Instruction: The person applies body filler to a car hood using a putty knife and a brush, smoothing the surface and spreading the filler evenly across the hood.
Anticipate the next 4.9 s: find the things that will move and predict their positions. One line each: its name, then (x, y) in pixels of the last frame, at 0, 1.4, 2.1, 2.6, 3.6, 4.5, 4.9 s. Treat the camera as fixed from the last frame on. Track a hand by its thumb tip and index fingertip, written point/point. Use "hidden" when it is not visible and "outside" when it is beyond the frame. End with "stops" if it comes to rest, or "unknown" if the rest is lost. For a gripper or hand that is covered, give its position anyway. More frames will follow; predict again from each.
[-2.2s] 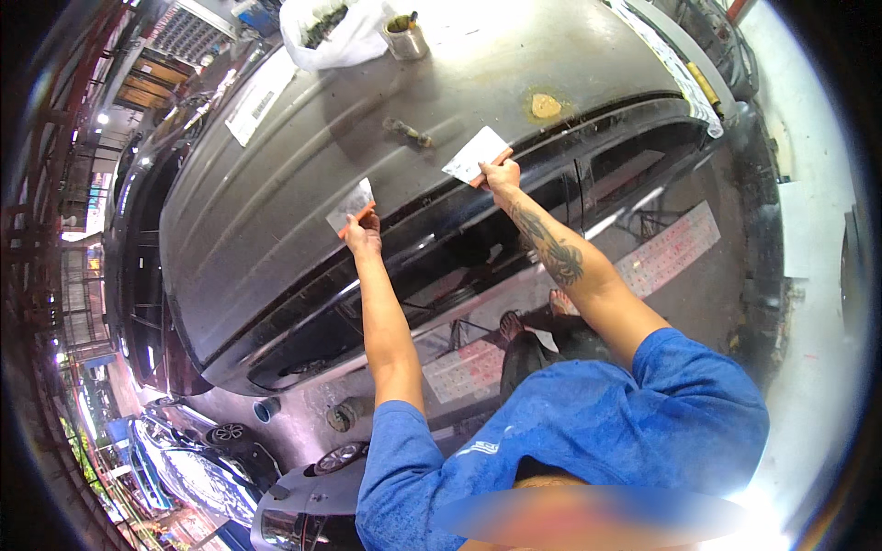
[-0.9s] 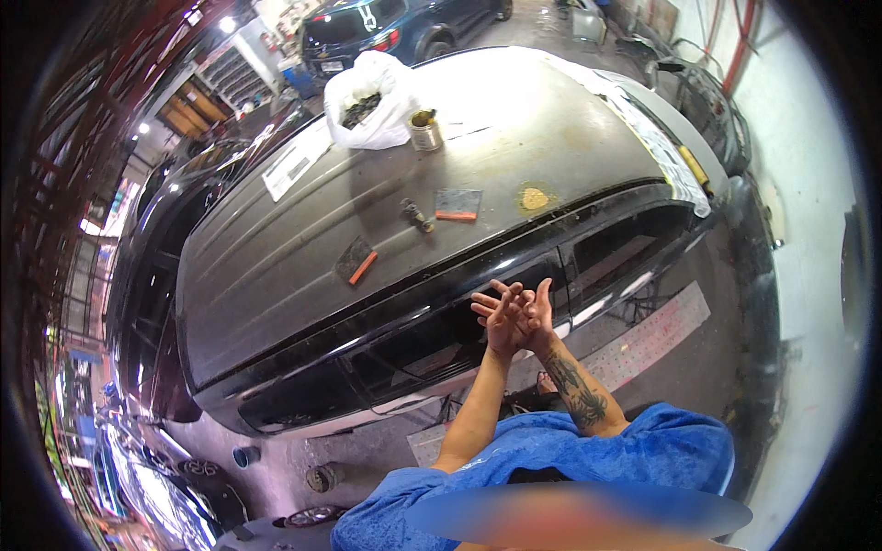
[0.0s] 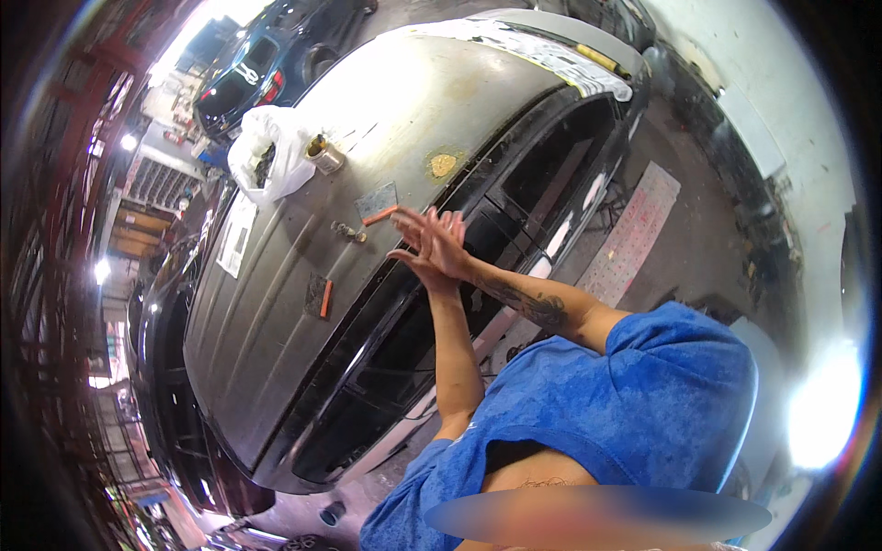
left hand: (390, 256)/(419, 216) (399, 242)/(408, 206) (399, 234)/(398, 203) (427, 222)/(425, 193) (418, 209)/(413, 189) (423, 217)/(418, 205) (394, 228)/(411, 203)
right hand: (435, 210)/(400, 209) (413, 219)/(421, 202) (451, 211)/(415, 210) (473, 203)/(432, 203) (437, 212)/(420, 211) (421, 203)/(411, 193) (399, 226)/(402, 197)

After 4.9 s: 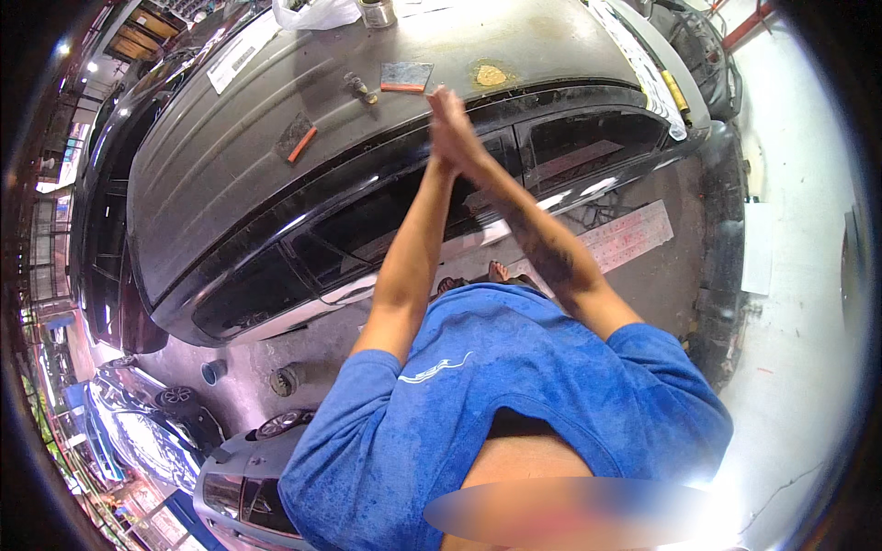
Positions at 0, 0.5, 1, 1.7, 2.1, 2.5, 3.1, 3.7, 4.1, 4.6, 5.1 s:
left hand: (419, 101)/(446, 89) (377, 102)/(401, 75) (405, 108)/(419, 85) (462, 86)/(473, 67) (475, 110)/(476, 104) (488, 86)/(481, 63) (472, 85)/(453, 56) (406, 135)/(416, 121) (341, 165)/(341, 161) (315, 162)/(301, 161) (323, 155)/(331, 143)
right hand: (427, 101)/(442, 79) (426, 117)/(420, 104) (437, 122)/(411, 121) (474, 87)/(454, 78) (460, 115)/(430, 125) (483, 68)/(440, 62) (447, 58)/(444, 43) (414, 101)/(401, 86) (431, 117)/(440, 102) (374, 171)/(373, 161) (333, 180)/(331, 148)

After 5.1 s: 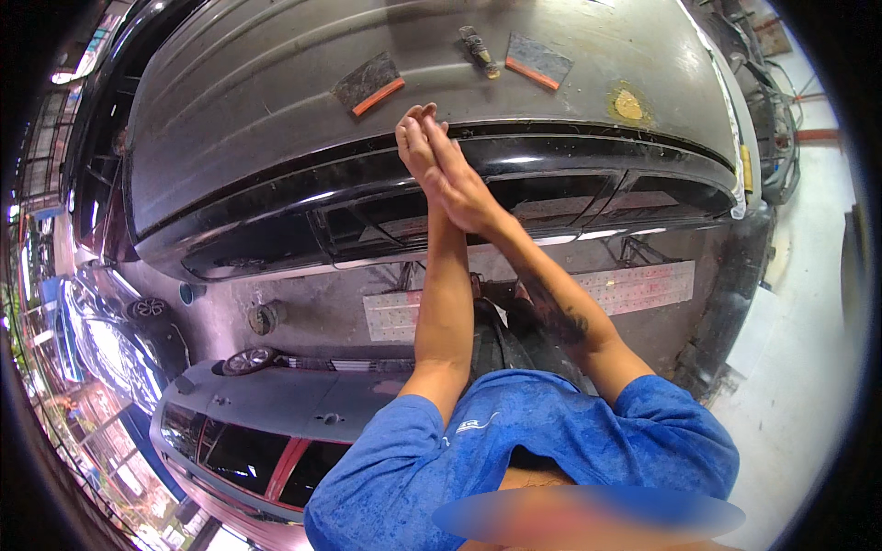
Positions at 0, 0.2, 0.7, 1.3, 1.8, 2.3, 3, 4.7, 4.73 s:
metal putty scraper with orange grip: (537, 62) (537, 62) (537, 62) (527, 61) (536, 36) (537, 46) (537, 47) (551, 55) (551, 55)
small dirty hardener tube: (478, 51) (478, 51) (478, 51) (478, 51) (478, 51) (478, 51) (478, 51) outside outside
left hand: (413, 124)/(426, 111) (424, 117)/(423, 109) (455, 109)/(437, 95) (454, 117)/(431, 101) (460, 118)/(436, 103) (460, 119)/(436, 104) stops
right hand: (427, 172)/(432, 123) (472, 90)/(487, 75) (514, 84)/(534, 62) (527, 97)/(525, 67) (547, 54)/(549, 49) (541, 66)/(550, 60) (542, 67)/(552, 59) (427, 1)/outside outside

